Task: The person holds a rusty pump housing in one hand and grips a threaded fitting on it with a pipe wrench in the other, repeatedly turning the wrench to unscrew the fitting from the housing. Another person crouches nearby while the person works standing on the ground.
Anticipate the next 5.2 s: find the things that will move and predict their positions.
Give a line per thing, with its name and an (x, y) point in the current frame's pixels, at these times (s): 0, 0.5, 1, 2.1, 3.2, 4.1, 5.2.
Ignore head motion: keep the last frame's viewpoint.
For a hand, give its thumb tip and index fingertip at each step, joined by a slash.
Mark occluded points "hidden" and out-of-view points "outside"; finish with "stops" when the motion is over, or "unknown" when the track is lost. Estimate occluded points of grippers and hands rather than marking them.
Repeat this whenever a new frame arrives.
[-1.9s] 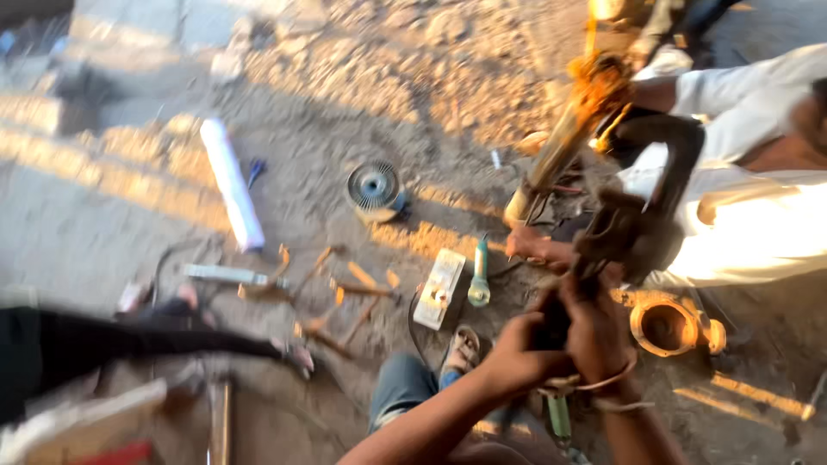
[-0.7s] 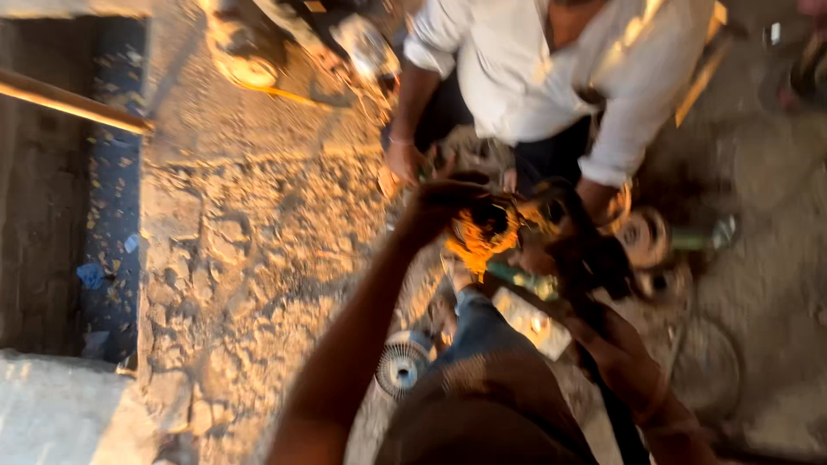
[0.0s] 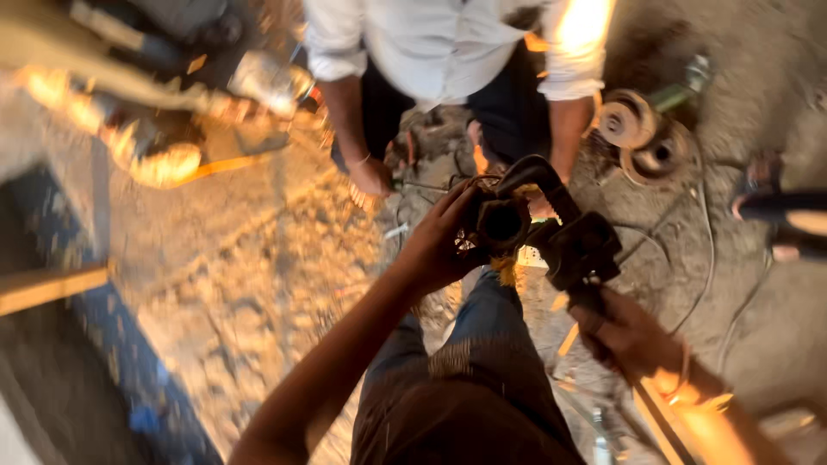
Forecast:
pipe wrench: (581, 269) (600, 223) (596, 216) (567, 228) (581, 227) (534, 348) (527, 357)
rusty pump pipe with rope-wrapped threaded fitting: (500, 225) (516, 214) (509, 217) (479, 237) (517, 248) (518, 239) (521, 245)
left hand: (496, 253)/(481, 177) (508, 244)/(496, 175) (505, 251)/(491, 182) (477, 261)/(463, 194) (525, 244)/(502, 191) (523, 238)/(496, 183) (527, 257)/(508, 207)
right hand: (575, 311)/(573, 313) (598, 278)/(603, 272) (621, 254)/(635, 241) (582, 270)/(599, 253) (579, 263)/(602, 281) (524, 358)/(518, 369) (513, 380)/(517, 390)

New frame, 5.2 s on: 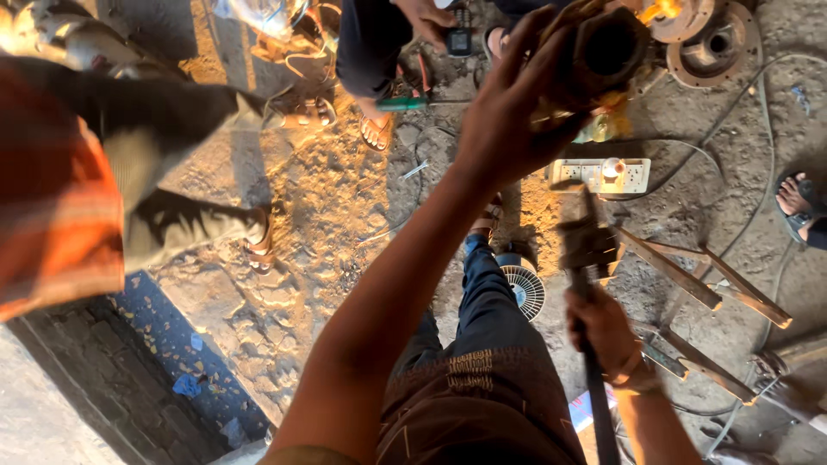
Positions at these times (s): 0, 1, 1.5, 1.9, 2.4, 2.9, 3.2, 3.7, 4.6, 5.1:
pipe wrench: (581, 265) (635, 194) (607, 167) (610, 168) (597, 166) (576, 145) (572, 142) (554, 138) (572, 150) (555, 147)
rusty pump pipe with rope-wrapped threaded fitting: (605, 52) (609, 64) (622, 55) (640, 64) (633, 64) (639, 58) (640, 52) (631, 48) (650, 65) (659, 31)
left hand: (590, 115)/(568, 26) (645, 116)/(611, 5) (629, 100)/outside (619, 109)/outside (607, 115)/(617, 4) (577, 81)/outside (545, 94)/outside (573, 146)/outside (579, 153)/(672, 13) (546, 172)/outside
right hand: (566, 293)/(572, 305) (585, 254)/(580, 252) (553, 206)/(545, 217) (547, 186)/(541, 194) (529, 181)/(523, 187) (515, 148)/(508, 156) (503, 148)/(506, 160) (479, 128)/(489, 138) (499, 146)/(507, 149) (514, 160)/(507, 136)

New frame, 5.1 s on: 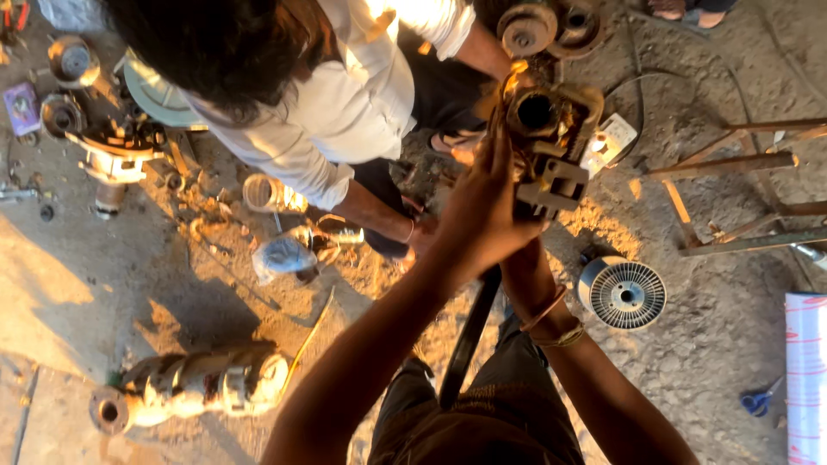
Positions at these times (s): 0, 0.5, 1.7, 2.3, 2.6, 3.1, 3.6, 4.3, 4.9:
pipe wrench: (536, 196) (531, 201) (609, 163) (595, 144) (743, 173) (807, 365) (765, 327) outside outside
rusty pump pipe with rope-wrapped threaded fitting: (531, 114) (516, 140) stops
left hand: (548, 225)/(496, 116) (481, 296)/(484, 324) (725, 260)/(694, 243) (750, 192)/(730, 186) (762, 316)/(753, 301) (747, 456)/(748, 449) (691, 419)/(675, 406) outside outside
right hand: (520, 225)/(500, 216) (483, 248)/(487, 247) (524, 66)/(512, 67) (499, 117)/(472, 105) (765, 64)/(740, 10) (786, 352)/(765, 356) (755, 332)/(746, 334) outside/(800, 257) outside/(745, 254)

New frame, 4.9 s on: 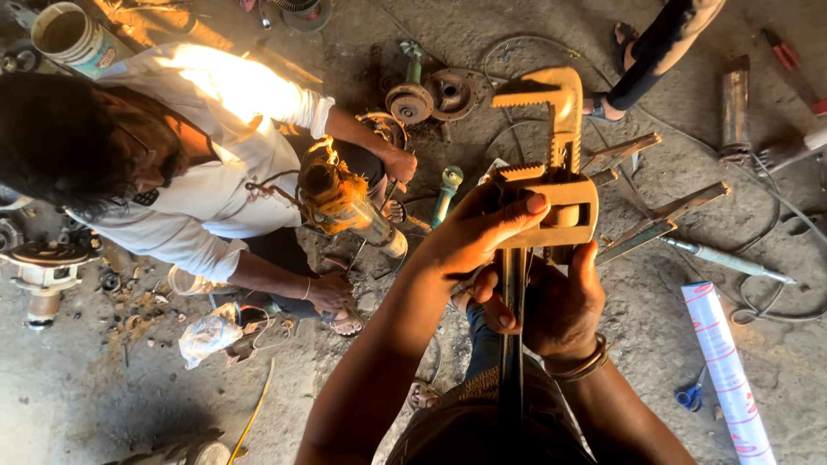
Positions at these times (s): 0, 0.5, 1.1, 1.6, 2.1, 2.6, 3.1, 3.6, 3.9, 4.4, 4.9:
pipe wrench: (532, 230) (528, 230) (461, 226) (405, 239) (413, 221) (415, 205) (418, 219) (417, 229) (405, 231) (406, 225) (402, 233)
rusty pump pipe with rope-wrapped threaded fitting: (336, 196) (336, 196) (336, 196) (322, 204) (343, 215) (343, 223) (343, 228) (344, 231) (344, 223) (351, 211) (346, 211)
left hand: (536, 200)/(560, 198) (545, 220)/(546, 206) (468, 209)/(465, 177) (338, 215)/(325, 200) (364, 223)/(303, 194) (381, 222)/(288, 205) (375, 219)/(293, 214) (369, 248)/(305, 211) (371, 252)/(308, 200) (369, 246)/(319, 186) (365, 244)/(319, 186)
right hand: (608, 243)/(491, 255) (593, 245)/(491, 262) (511, 225)/(446, 262) (438, 214)/(382, 259) (428, 191)/(405, 251) (422, 168)/(419, 235) (434, 185)/(417, 246) (431, 194)/(425, 268) (427, 202)/(411, 276) (422, 196)/(409, 267) (425, 203)/(415, 273)

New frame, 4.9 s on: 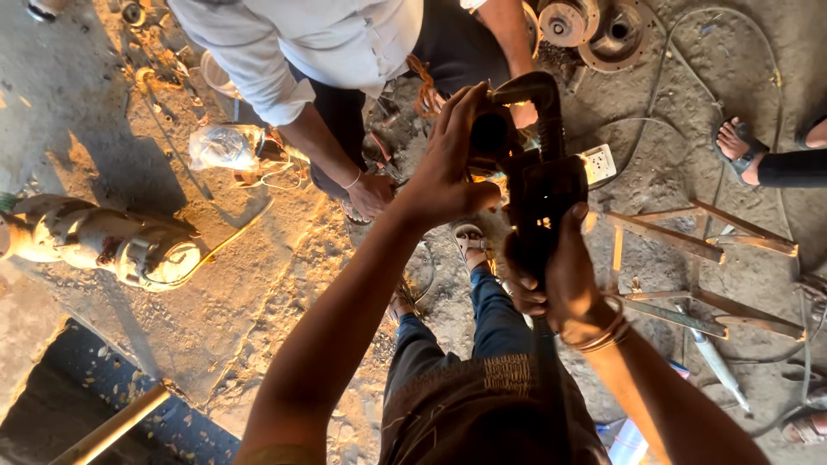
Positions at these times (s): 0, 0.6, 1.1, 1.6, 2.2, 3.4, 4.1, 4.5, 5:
pipe wrench: (540, 209) (529, 203) (531, 200) (545, 206) (523, 226) (500, 234) (519, 206) (517, 205) (518, 228)
rusty pump pipe with rope-wrapped threaded fitting: (488, 134) (495, 118) (486, 129) (485, 127) (481, 138) (479, 146) (509, 124) (499, 126) (515, 141)
left hand: (492, 194)/(482, 85) (544, 138)/(480, 70) (484, 165)/(445, 111) (475, 171)/(463, 141) (501, 180)/(461, 91) (512, 210)/(461, 103) (544, 183)/(490, 66) (451, 182)/(482, 77) (499, 194)/(505, 117)
right hand: (595, 198)/(523, 261) (575, 198)/(500, 248) (594, 214)/(487, 224) (600, 218)/(493, 227) (567, 238)/(477, 243) (538, 244)/(452, 248) (495, 239)/(481, 223) (498, 244)/(477, 231) (500, 267)/(476, 248)

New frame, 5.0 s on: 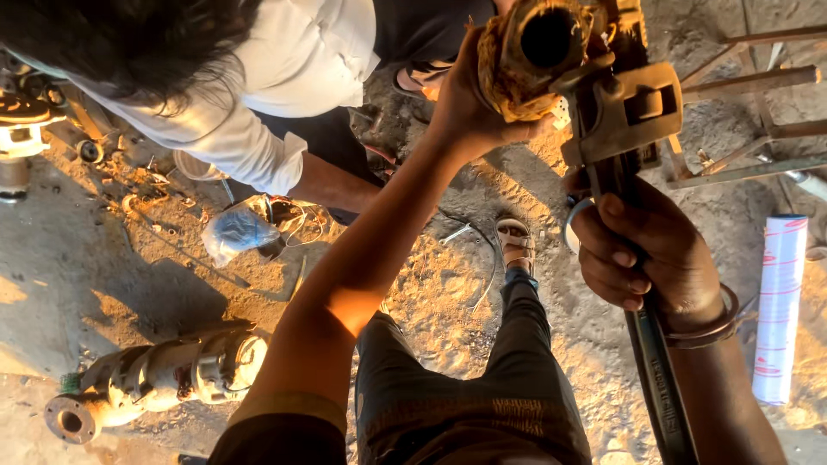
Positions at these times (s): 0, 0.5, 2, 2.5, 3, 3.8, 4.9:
pipe wrench: (614, 139) (610, 155) (517, 151) (511, 152) (492, 166) (526, 217) (694, 17)
rusty pump pipe with rope-wrapped threaded fitting: (536, 54) (545, 68) (518, 54) (505, 42) (495, 61) (565, 46) (565, 46)
left hand: (545, 123)/(509, 35) (543, 139)/(527, 37) (438, 389)/(419, 343) (424, 387)/(406, 336) (346, 333)/(353, 301) (346, 359)/(356, 339) (630, 148)/(602, 100)
right hand: (616, 196)/(569, 191) (602, 215)/(561, 190) (609, 168)/(575, 169) outside (466, 73)/(455, 45) (624, 128)/(633, 87) (682, 43)/(674, 87)

